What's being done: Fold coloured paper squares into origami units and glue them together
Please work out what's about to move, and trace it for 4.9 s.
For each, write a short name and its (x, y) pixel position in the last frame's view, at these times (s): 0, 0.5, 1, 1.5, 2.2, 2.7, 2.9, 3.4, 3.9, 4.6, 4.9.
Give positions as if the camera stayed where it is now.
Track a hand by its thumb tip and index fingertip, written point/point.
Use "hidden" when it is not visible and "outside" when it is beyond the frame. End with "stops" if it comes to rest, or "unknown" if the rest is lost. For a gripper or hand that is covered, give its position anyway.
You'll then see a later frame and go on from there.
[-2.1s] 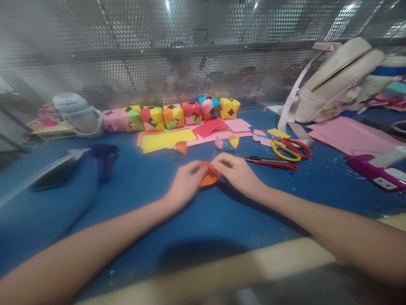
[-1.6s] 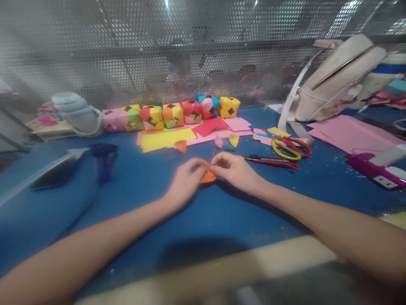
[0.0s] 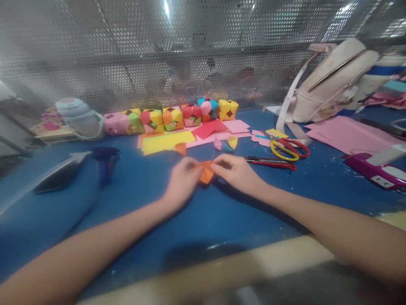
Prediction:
orange folded paper unit: (206, 173) (208, 176) (209, 176) (209, 177) (211, 180) (211, 184) (213, 185) (209, 179) stops
left hand: (202, 168)/(201, 169) (207, 166)/(210, 167) (207, 165)/(210, 170) (207, 168)/(210, 171) (210, 171)/(212, 174) (209, 173)/(212, 177) (211, 174)/(213, 179) (208, 167)/(210, 166) (210, 170)/(212, 175) (205, 168)/(209, 170) (207, 169)/(209, 169)
right hand: (211, 166)/(212, 170) (212, 166)/(211, 172) (213, 167)/(211, 174) (212, 166)/(208, 169) (211, 169)/(213, 171) (211, 170)/(212, 174) (213, 170)/(215, 174) (211, 169)/(212, 175) (213, 174)/(214, 179) stops

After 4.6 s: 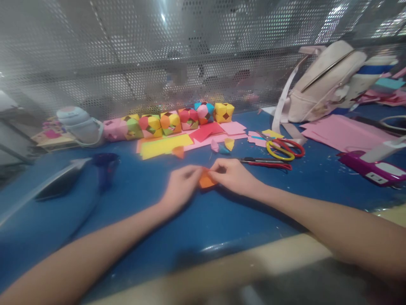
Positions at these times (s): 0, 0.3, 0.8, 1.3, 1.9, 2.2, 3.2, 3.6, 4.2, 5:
orange folded paper unit: (206, 180) (207, 182) (206, 184) (204, 180) (204, 181) (206, 177) (206, 171) (205, 178) (207, 170) (207, 179)
orange folded paper unit: (178, 152) (178, 152) (178, 152) (178, 152) (178, 152) (178, 152) (189, 161) (199, 164) hidden hidden
left hand: (202, 171)/(206, 173) (204, 171)/(207, 171) (205, 172)/(207, 173) (202, 173)/(204, 173) (200, 178)/(202, 175) (202, 172)/(204, 169) (186, 162)/(184, 160) (201, 166)/(200, 166) (204, 169)/(200, 168) (203, 173)/(204, 172)
right hand: (211, 175)/(212, 178) (210, 175)/(212, 179) (210, 175)/(212, 179) (207, 173)/(206, 174) (208, 174)/(208, 179) (211, 169)/(211, 176) (211, 165)/(212, 170) (209, 170)/(208, 175) (215, 160)/(213, 165) (210, 169)/(206, 174)

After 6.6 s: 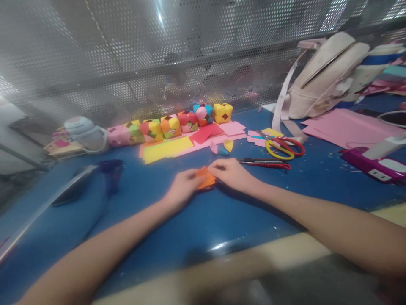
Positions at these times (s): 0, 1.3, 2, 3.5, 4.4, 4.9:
orange folded paper unit: (206, 180) (204, 169) (204, 184) (199, 172) (206, 178) (205, 179)
left hand: (206, 178)/(209, 178) (195, 170)/(200, 165) (203, 169)/(203, 169) unknown
right hand: (209, 170)/(209, 175) (213, 162)/(214, 164) (210, 176)/(211, 177) (204, 170)/(209, 171) (210, 170)/(210, 175) (209, 171)/(207, 171)

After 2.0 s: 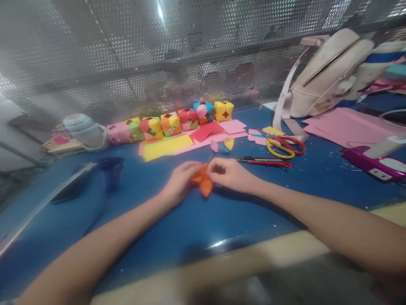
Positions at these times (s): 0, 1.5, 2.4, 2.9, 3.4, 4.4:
orange folded paper unit: (204, 182) (199, 170) (206, 175) (205, 177) (204, 175) (205, 178)
right hand: (210, 174)/(211, 175) (204, 168)/(209, 169) (210, 168)/(209, 173) (209, 169)/(207, 169) stops

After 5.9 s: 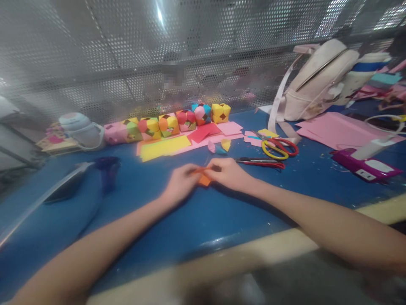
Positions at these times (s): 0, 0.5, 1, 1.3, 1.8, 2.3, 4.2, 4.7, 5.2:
orange folded paper unit: (204, 178) (204, 175) (205, 180) (203, 181) (199, 174) (198, 173) (211, 286) (154, 179) (164, 174)
dark blue hot glue gun: (108, 169) (108, 169) (108, 169) (108, 169) (108, 169) (108, 169) (112, 164) (174, 162) (170, 172)
left hand: (202, 174)/(203, 170) (202, 175)/(199, 172) (203, 175)/(205, 176) (201, 176)/(203, 175) (197, 173)/(196, 170) (198, 172)/(200, 166) (193, 279)/(230, 271) (153, 180)/(158, 174) (166, 175)/(169, 171)
right hand: (207, 171)/(207, 175) (208, 169)/(208, 175) (206, 170)/(205, 176) (204, 169)/(202, 174) (204, 171)/(205, 178) (204, 167)/(209, 174) (120, 170)/(122, 173) (183, 176)/(180, 175) (182, 182)/(183, 184)

